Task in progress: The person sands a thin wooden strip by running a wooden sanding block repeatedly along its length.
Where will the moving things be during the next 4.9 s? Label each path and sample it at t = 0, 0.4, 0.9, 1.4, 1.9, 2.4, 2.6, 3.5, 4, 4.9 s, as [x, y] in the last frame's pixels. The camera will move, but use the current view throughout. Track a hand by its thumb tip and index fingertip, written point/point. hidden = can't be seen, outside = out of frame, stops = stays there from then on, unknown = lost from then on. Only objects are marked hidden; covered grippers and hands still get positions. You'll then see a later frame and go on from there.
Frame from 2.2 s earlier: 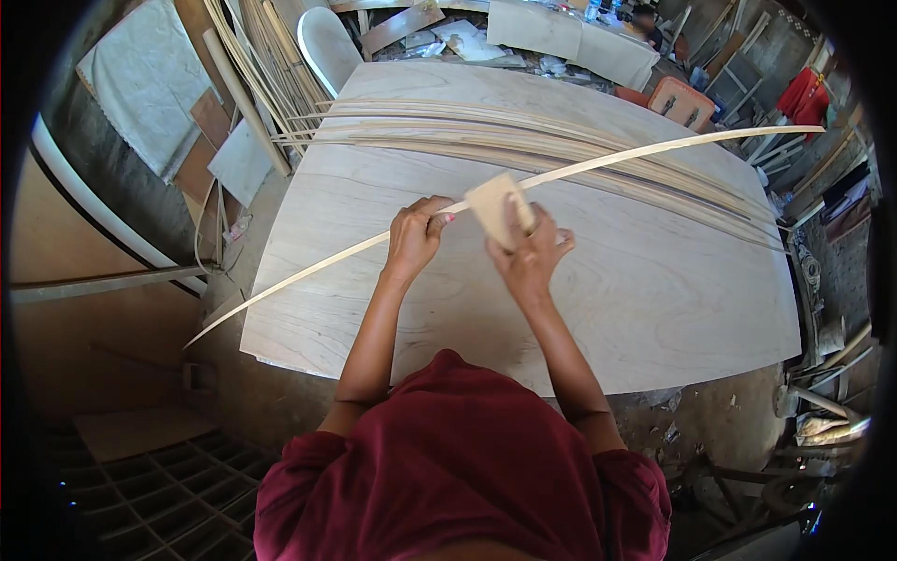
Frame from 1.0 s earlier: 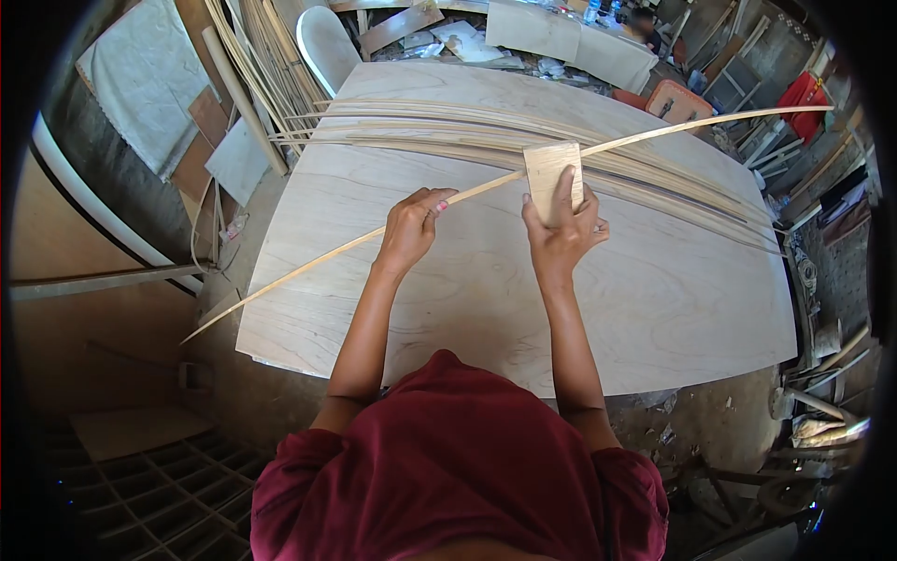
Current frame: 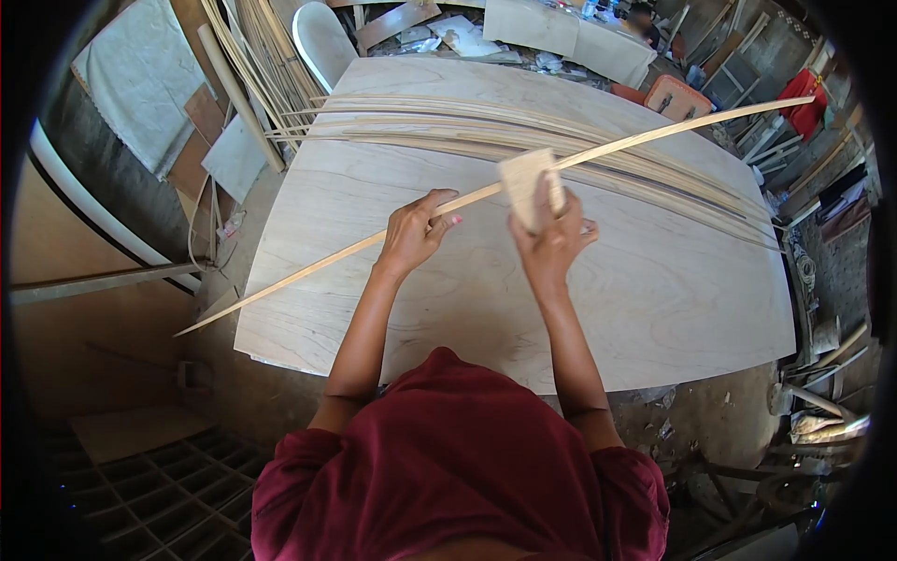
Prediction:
long thin wooden strip: [464, 201] [448, 207] [445, 206] [443, 204] [445, 203] [463, 192] [461, 200] [459, 193] [462, 196] [463, 188]
wooden sanding block: [531, 188] [485, 213] [484, 211] [480, 210] [487, 206] [515, 194] [510, 200] [509, 206] [517, 201] [588, 177]
left hand: [452, 212]/[451, 201] [447, 209]/[447, 199] [442, 208]/[441, 199] [436, 207]/[438, 200] [443, 208]/[439, 198] [439, 201]/[441, 194] [442, 209]/[444, 199] [435, 206]/[444, 195] [433, 209]/[448, 194] [424, 209]/[444, 193]
right hand: [512, 218]/[541, 174] [478, 247]/[491, 201] [476, 243]/[492, 198] [477, 239]/[497, 197] [483, 229]/[510, 188] [496, 218]/[534, 180] [492, 226]/[522, 185] [491, 232]/[522, 192] [496, 225]/[534, 187] [549, 197]/[597, 165]

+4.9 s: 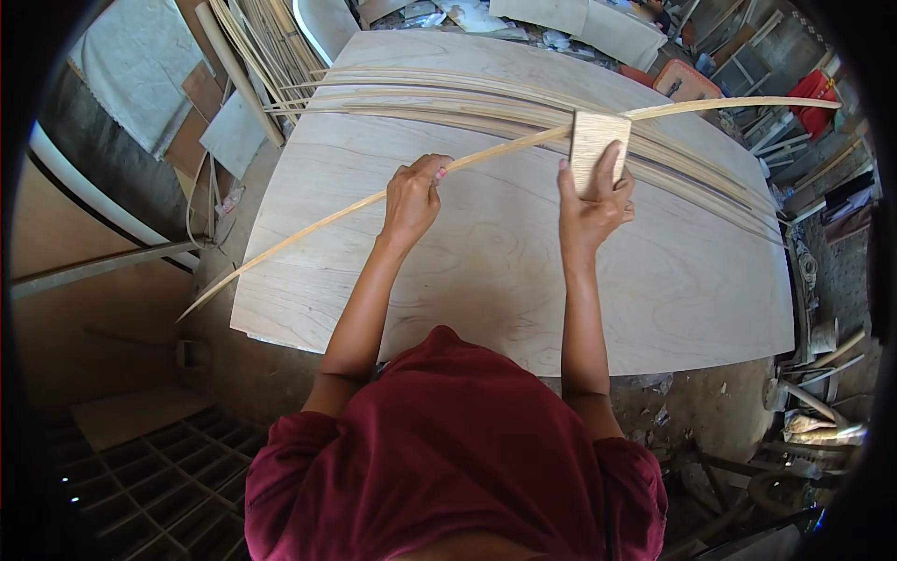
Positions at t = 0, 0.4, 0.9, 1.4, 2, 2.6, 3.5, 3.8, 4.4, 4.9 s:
long thin wooden strip: [467, 160] [468, 159] [472, 160] [474, 164] [476, 169] [475, 167] [473, 170] [456, 178] stops
wooden sanding block: [598, 153] [562, 158] [565, 156] [565, 157] [588, 141] [580, 145] [542, 160] [491, 181] [489, 174] [491, 174]
left hand: [425, 181]/[446, 164] [432, 178]/[449, 165] [455, 170]/[452, 167] [458, 175]/[457, 173] [455, 178]/[455, 177] [456, 175]/[453, 175] [456, 178]/[453, 177] [456, 180]/[452, 179] [460, 181]/[452, 183] [457, 177]/[448, 176]
right hand: [557, 172]/[609, 141] [533, 184]/[573, 144] [529, 183]/[567, 141] [535, 182]/[578, 143] [552, 173]/[599, 131] [551, 173]/[597, 131] [520, 195]/[554, 146] [485, 215]/[511, 166] [482, 214]/[500, 161] [481, 210]/[503, 158]

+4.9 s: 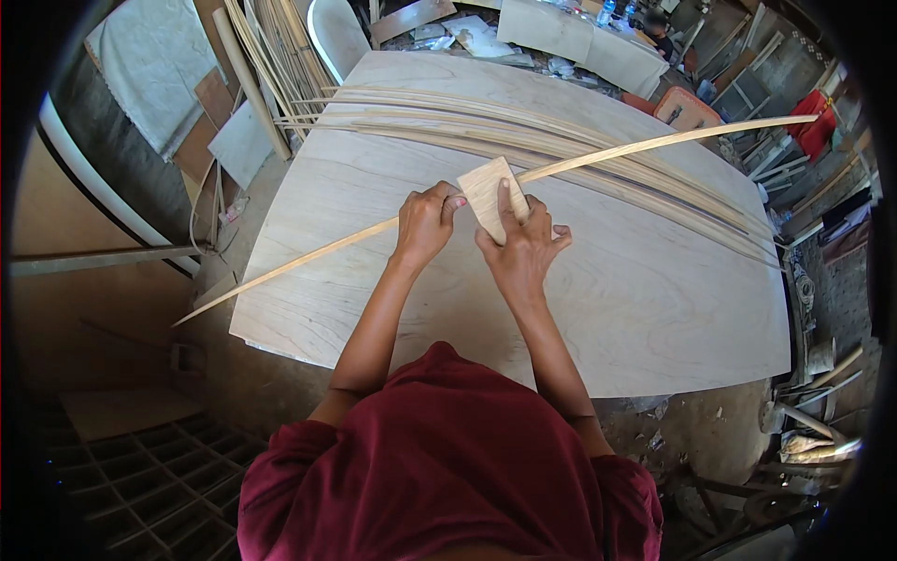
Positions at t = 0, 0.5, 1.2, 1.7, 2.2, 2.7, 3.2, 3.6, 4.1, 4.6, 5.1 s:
long thin wooden strip: [462, 198] [450, 198] [470, 201] [471, 204] [472, 206] [474, 206] [478, 203] [465, 208] [468, 209] [485, 205] [491, 210]
wooden sanding block: [493, 196] [487, 211] [565, 191] [525, 207] [544, 210] [541, 211] [555, 211] [505, 223] [511, 222] [560, 215] [603, 214]
left hand: [461, 198]/[453, 198] [459, 203]/[457, 188] [451, 210]/[454, 202] [447, 215]/[452, 209] [449, 212]/[453, 206] [462, 217]/[457, 206] [459, 215]/[457, 207] [457, 211]/[459, 206] [458, 212]/[460, 206] [459, 214]/[460, 207] [472, 219]/[466, 213]
right hand: [482, 231]/[505, 182] [482, 240]/[501, 195] [529, 212]/[570, 177] [502, 231]/[537, 194] [517, 230]/[555, 195] [508, 235]/[543, 199] [523, 235]/[561, 197] [496, 246]/[528, 209] [495, 249]/[522, 211] [528, 233]/[572, 202] [570, 233]/[618, 204]

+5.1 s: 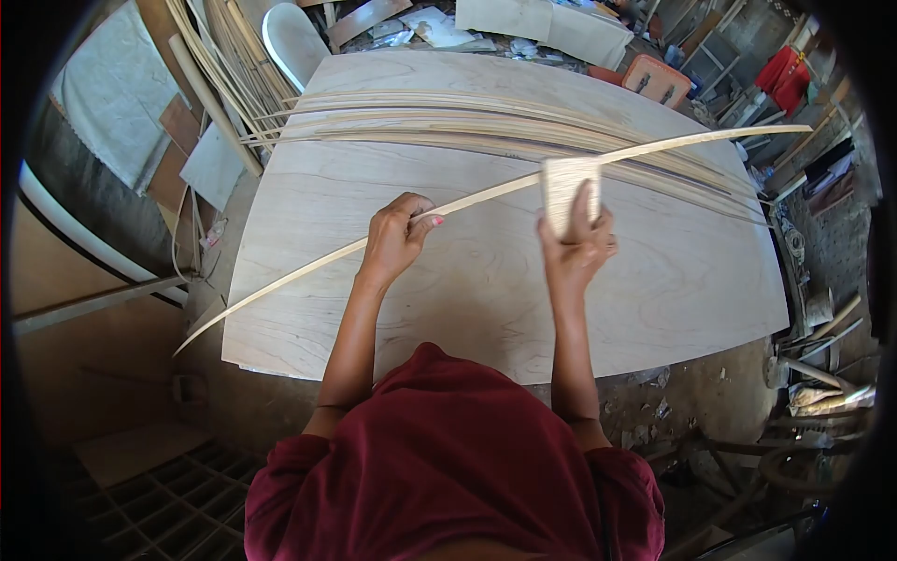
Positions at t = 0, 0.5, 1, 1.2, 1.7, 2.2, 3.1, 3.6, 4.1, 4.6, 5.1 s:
long thin wooden strip: [454, 206] [460, 211] [473, 213] [469, 213] [458, 222] [481, 223] [509, 204] [502, 246] [539, 295] [559, 290] [607, 269]
wooden sanding block: [570, 196] [590, 194] [575, 198] [515, 222] [499, 224] [525, 230] [629, 193] [701, 195] [711, 259] [706, 267] [739, 266]
left hand: [436, 218]/[428, 212] [440, 224]/[430, 225] [453, 219]/[441, 219] [461, 218]/[448, 218] [469, 222]/[466, 222] [468, 227]/[470, 231] [494, 213]/[488, 218] [594, 225]/[596, 222] [626, 282]/[620, 285] [631, 278]/[625, 283] [675, 268]/[667, 265]
right hand: [538, 219]/[585, 184] [557, 219]/[603, 184] [544, 228]/[583, 188] [508, 253]/[533, 208] [494, 259]/[520, 211] [512, 260]/[547, 219] [599, 214]/[640, 185] [682, 221]/[706, 210] [693, 279]/[722, 252] [688, 282]/[717, 262] [721, 278]/[746, 266]

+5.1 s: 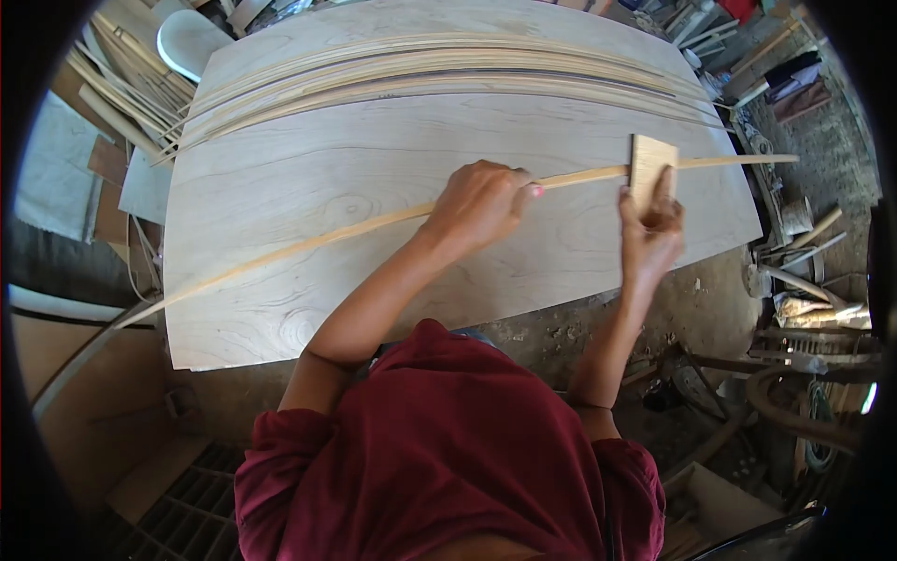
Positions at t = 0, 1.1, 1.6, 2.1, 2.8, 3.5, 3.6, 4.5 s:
long thin wooden strip: [428, 209] [463, 187] [437, 193] [432, 190] [408, 190] [411, 185] [414, 181] [391, 182]
wooden sanding block: [652, 174] [568, 191] [518, 190] [544, 182] [437, 186] [442, 169] [500, 156] [421, 182]
left hand: [532, 189]/[525, 186] [452, 192]/[449, 185] [426, 200]/[422, 195] [422, 196]/[416, 197] [412, 192]/[405, 191] [405, 188]/[397, 186] [402, 186]/[393, 186] [399, 188]/[387, 183]
right hand: [624, 192]/[664, 174] [543, 214]/[585, 178] [493, 219]/[537, 179] [510, 205]/[556, 176] [432, 219]/[459, 171] [433, 208]/[453, 155] [473, 189]/[514, 146] [416, 218]/[436, 164]

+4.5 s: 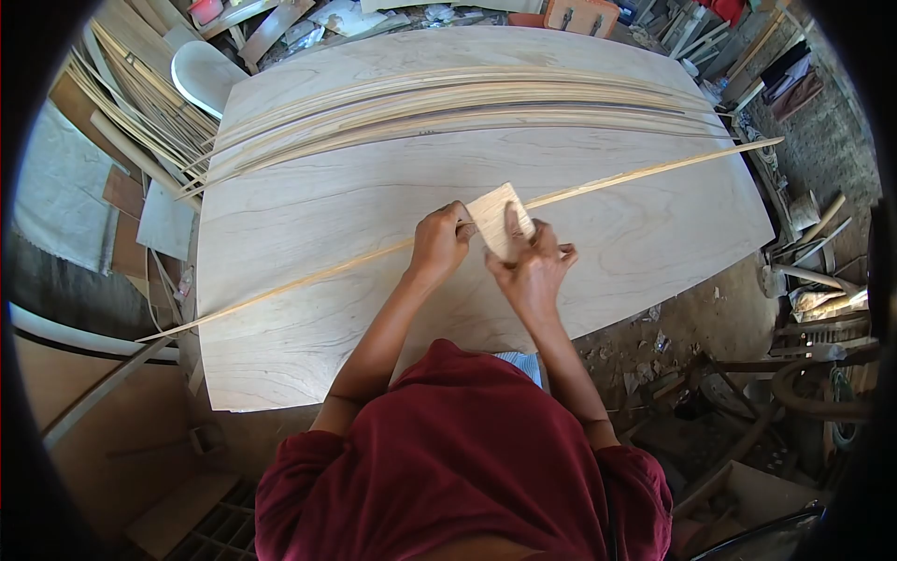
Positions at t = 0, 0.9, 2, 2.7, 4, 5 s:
long thin wooden strip: [467, 222] [488, 219] [489, 198] [473, 210] [487, 206] [485, 212]
wooden sanding block: [500, 222] [560, 206] [560, 191] [511, 211] [592, 192] [569, 193]
left hand: [474, 227]/[463, 223] [471, 222]/[470, 223] [476, 207]/[473, 202] [471, 217]/[469, 211] [472, 211]/[468, 207] [467, 216]/[473, 212]
right hand: [494, 255]/[516, 205] [537, 238]/[570, 197] [537, 218]/[579, 183] [502, 246]/[525, 195] [559, 213]/[600, 180] [546, 222]/[577, 182]

